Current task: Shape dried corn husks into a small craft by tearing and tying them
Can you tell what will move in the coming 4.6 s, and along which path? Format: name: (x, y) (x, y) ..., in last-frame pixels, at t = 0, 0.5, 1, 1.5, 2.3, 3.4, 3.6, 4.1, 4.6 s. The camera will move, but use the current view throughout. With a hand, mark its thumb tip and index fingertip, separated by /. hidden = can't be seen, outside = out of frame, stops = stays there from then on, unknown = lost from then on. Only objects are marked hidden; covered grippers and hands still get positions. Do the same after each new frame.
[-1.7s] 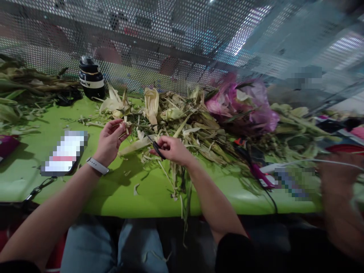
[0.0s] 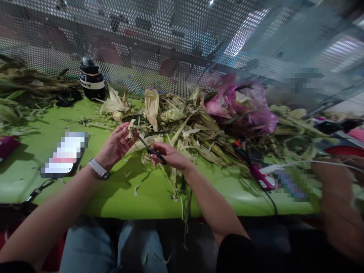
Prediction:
black-handled scissors: (149, 149) (148, 148) (152, 158) (142, 161) (147, 160) stops
small knotted corn husk craft: (133, 129) (136, 131) (135, 130) (124, 121) (144, 133) (140, 136) (149, 137) (142, 137) (148, 140)
left hand: (129, 129)/(129, 124) (133, 132)/(132, 127) (132, 131)/(131, 127) (122, 123)/(119, 120) (141, 136)/(139, 131) (135, 130)/(136, 128) (146, 140)/(147, 135) (143, 140)/(144, 144) (149, 150)/(148, 154)
right hand: (146, 160)/(154, 155) (149, 157)/(152, 156) (146, 167)/(151, 161) (146, 168)/(145, 157) (149, 144)/(149, 141) (157, 132)/(153, 138) (152, 135)/(152, 144) (141, 149)/(141, 158) (146, 144)/(146, 139)

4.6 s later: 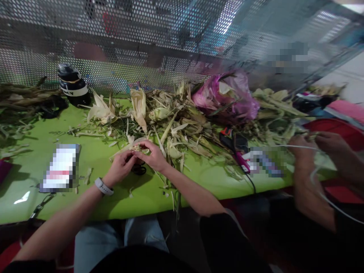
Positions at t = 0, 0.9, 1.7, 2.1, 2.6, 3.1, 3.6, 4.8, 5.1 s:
black-handled scissors: (136, 168) (136, 168) (130, 168) (144, 162) (146, 138) (144, 139) (141, 140) (138, 151) (139, 160)
small knotted corn husk craft: (136, 148) (139, 147) (123, 141) (122, 139) (125, 140) (123, 138) (124, 139) (117, 141) (111, 134)
left hand: (139, 156)/(139, 160) (141, 156)/(137, 164) (123, 143)/(127, 145) (122, 143)/(126, 145) (124, 143)/(127, 146) (125, 145)/(128, 147) (126, 147)/(128, 149) (120, 142)/(120, 144) (115, 139)/(115, 139)
right hand: (135, 153)/(135, 146) (146, 138)/(142, 145) (141, 169)/(139, 163) (153, 167)/(148, 158) (155, 143)/(156, 135) (153, 145)/(153, 137) (149, 146)/(150, 139) (146, 158)/(146, 153) (146, 164)/(145, 156)

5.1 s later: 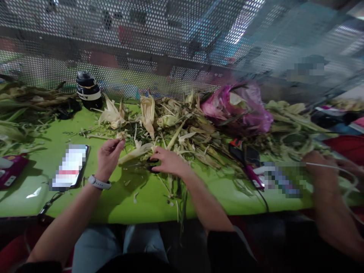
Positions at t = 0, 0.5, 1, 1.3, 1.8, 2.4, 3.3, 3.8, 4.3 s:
black-handled scissors: (146, 165) (143, 171) stops
small knotted corn husk craft: (121, 137) (142, 151) (138, 148) (144, 152) (148, 146) (146, 146) (177, 129) (150, 161) hidden
left hand: (124, 142)/(124, 143) (141, 157)/(142, 155) (138, 154)/(138, 152) (139, 156)/(141, 152) (144, 157)/(146, 156) (144, 156)/(145, 154) (137, 149)/(140, 151) (128, 140)/(130, 132) (117, 136)/(110, 123)
right hand: (152, 169)/(151, 161) (144, 157)/(148, 158) (160, 145)/(163, 136) (143, 159)/(146, 159) (151, 147)/(150, 147) (151, 147)/(149, 147) (179, 128)/(178, 131) (156, 162)/(156, 162) (146, 108)/(143, 110)

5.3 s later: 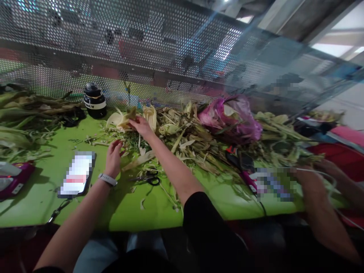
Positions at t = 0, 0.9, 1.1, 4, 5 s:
large pale corn husk with splayed leaves: hidden (137, 142) (135, 149) (129, 150) (145, 156)
left hand: (122, 143)/(120, 140) (140, 155)/(138, 150) (136, 154)/(139, 153) (136, 154)/(134, 150) (105, 99)/(90, 100)

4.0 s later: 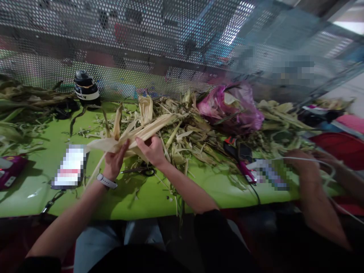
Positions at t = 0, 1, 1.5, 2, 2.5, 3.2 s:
large pale corn husk with splayed leaves: (121, 142) (139, 147) (137, 143) (138, 144) (132, 149) (132, 149)
black water bottle with white band: (87, 90) (87, 90) (87, 89) (87, 89) (76, 82) (121, 196)
left hand: (128, 145)/(127, 142) (91, 87)/(76, 88) unknown
right hand: (136, 139)/(137, 139) (153, 140)/(153, 142) (152, 139)/(152, 144) (153, 137)/(153, 138) (171, 135)/(175, 125) (122, 211)/(114, 177)

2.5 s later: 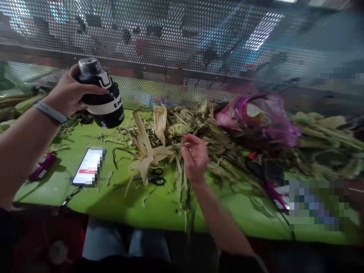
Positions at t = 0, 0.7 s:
black water bottle with white band: (101, 95) (132, 198)
left hand: (95, 84)/(94, 69) (130, 210)/(146, 168)
right hand: (184, 146)/(189, 136) (131, 215)/(127, 182)

